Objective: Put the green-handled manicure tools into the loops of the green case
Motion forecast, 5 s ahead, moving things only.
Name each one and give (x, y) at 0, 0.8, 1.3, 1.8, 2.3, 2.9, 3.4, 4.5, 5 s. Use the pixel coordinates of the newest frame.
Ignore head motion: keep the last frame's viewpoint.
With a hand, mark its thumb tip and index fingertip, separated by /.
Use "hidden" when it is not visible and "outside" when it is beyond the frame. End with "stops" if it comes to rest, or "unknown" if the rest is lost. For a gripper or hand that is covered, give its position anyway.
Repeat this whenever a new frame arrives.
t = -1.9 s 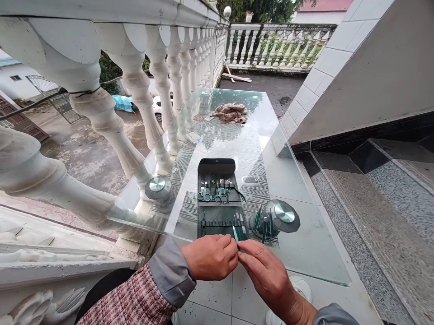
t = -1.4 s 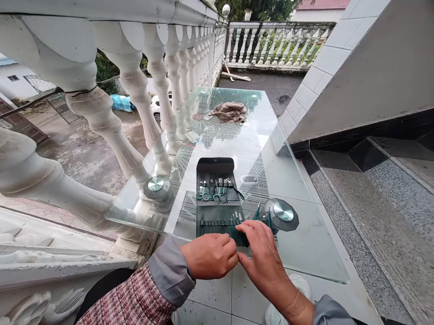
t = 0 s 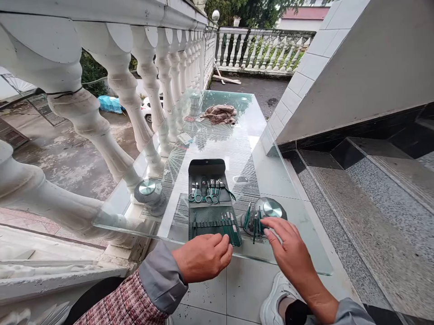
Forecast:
green-handled broad-tipped manicure tool: (255, 230) (248, 239) (233, 244) (226, 240) (224, 237) (222, 230) stops
left hand: (225, 257)/(232, 249) (226, 260)/(230, 251) (228, 269)/(229, 260) (225, 267)/(224, 261) (224, 265)/(225, 259) (223, 264)/(223, 261) (223, 264)/(222, 261) (224, 263)/(225, 259) (226, 264)/(226, 258)
right hand: (268, 230)/(260, 223) (254, 262)/(242, 256) (254, 266)/(239, 257) (242, 264)/(227, 254) (235, 257)/(225, 254) (236, 245)/(227, 228) (234, 246)/(226, 229) (266, 219)/(259, 216) (255, 228)/(247, 221)

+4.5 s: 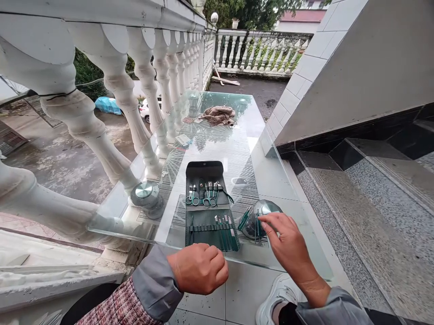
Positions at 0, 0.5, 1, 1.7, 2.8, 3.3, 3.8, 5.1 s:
slim green-handled manicure tool: hidden hidden hidden hidden (254, 225) (244, 241) (249, 245) (214, 242)
left hand: (221, 270)/(223, 265) (224, 270)/(224, 264) (223, 270)/(223, 264) (224, 274)/(225, 264) (226, 274)/(227, 264) (225, 280)/(227, 268) (226, 281)/(228, 270) (228, 299)/(230, 288)
right hand: (264, 223)/(258, 220) (253, 232)/(245, 224) (267, 222)/(262, 220) (248, 239)/(243, 230) (242, 260)/(240, 248) (248, 268)/(241, 261) (266, 274)/(252, 263) (229, 264)/(218, 261)

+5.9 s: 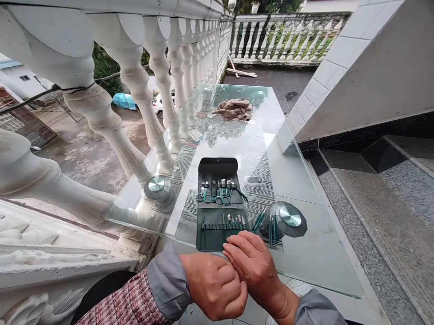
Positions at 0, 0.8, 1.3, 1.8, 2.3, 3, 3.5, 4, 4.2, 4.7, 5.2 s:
green-handled manicure blade: hidden (265, 218) (260, 238) (260, 257) (230, 242) (224, 243) (221, 242) (220, 237) (220, 233) (223, 228) (221, 230)
left hand: (242, 298)/(246, 286) (244, 296)/(247, 285) (244, 297)/(246, 285) (243, 297)/(246, 286) (242, 304)/(246, 293) (237, 297)/(235, 288) (221, 265)/(215, 265) (222, 266)/(218, 263) (222, 266)/(214, 267) (224, 265)/(226, 256) (224, 264)/(227, 251)
right hand: (230, 251)/(224, 248) (261, 240)/(258, 226) (257, 264)/(257, 248) (273, 278)/(255, 269) (257, 276)/(235, 262) (245, 282)/(226, 266) (238, 279)/(222, 266) (232, 264)/(219, 256) (228, 252)/(224, 242) (233, 252)/(227, 246) (276, 246)/(271, 235)

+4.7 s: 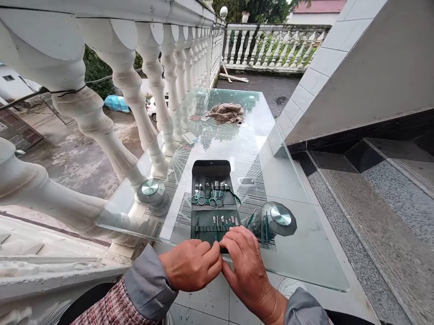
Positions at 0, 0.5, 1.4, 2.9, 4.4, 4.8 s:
thin green manicure pick: hidden (262, 225) (262, 227) (250, 247) (209, 250) (208, 247)
left hand: (217, 266)/(220, 258) (218, 266)/(220, 253) (219, 263)/(220, 253) (220, 267)/(224, 256) (208, 269)/(205, 264) (203, 264)/(199, 263)
right hand: (226, 253)/(220, 247) (267, 245)/(262, 235) (262, 254)/(256, 238) (256, 269)/(248, 257) (230, 286)/(212, 276) (223, 286)/(206, 274)

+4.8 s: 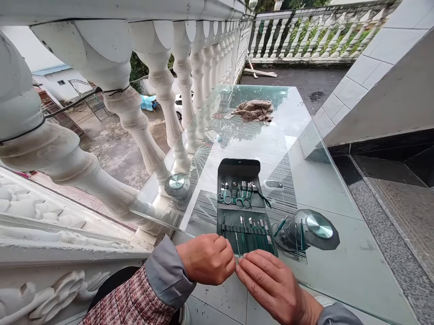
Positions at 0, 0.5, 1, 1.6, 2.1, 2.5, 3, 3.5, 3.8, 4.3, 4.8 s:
right hand: (256, 287)/(236, 272) (256, 284)/(237, 271) (253, 278)/(237, 268) (248, 276)/(233, 268) (249, 276)/(232, 266) (249, 264)/(235, 259) (253, 272)/(237, 265) (252, 268)/(238, 261) (244, 260)/(238, 264) (243, 254)/(240, 266) (244, 254)/(242, 266)

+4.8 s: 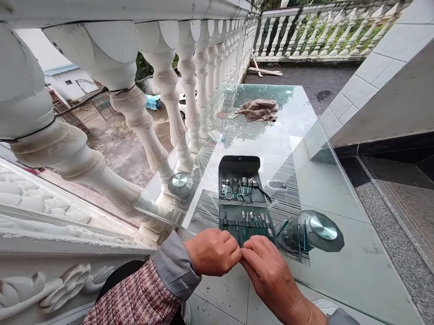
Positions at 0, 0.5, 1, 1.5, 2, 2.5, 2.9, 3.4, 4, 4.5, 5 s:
thin green manicure pick: (238, 235) (238, 233) (237, 228) (237, 226) stops
thin green manicure pick: hidden hidden hidden hidden hidden (309, 229) (303, 239) (284, 255) (243, 235) stops
left hand: (236, 254)/(230, 254) (236, 254)/(230, 256) (236, 253)/(230, 255) (236, 239)/(229, 245) (242, 243)/(232, 242) (255, 247)/(242, 247) (255, 258)/(249, 253) (258, 272)/(249, 262) (243, 258)/(241, 253) stops
right hand: (245, 253)/(243, 265) (245, 248)/(244, 259) (246, 244)/(243, 246) (243, 242)/(246, 241) (304, 230)/(308, 223) (308, 249)/(301, 235) (296, 264)/(297, 247) (295, 281)/(286, 263) (259, 262)/(244, 246) (251, 259)/(244, 247) (256, 260)/(242, 245)

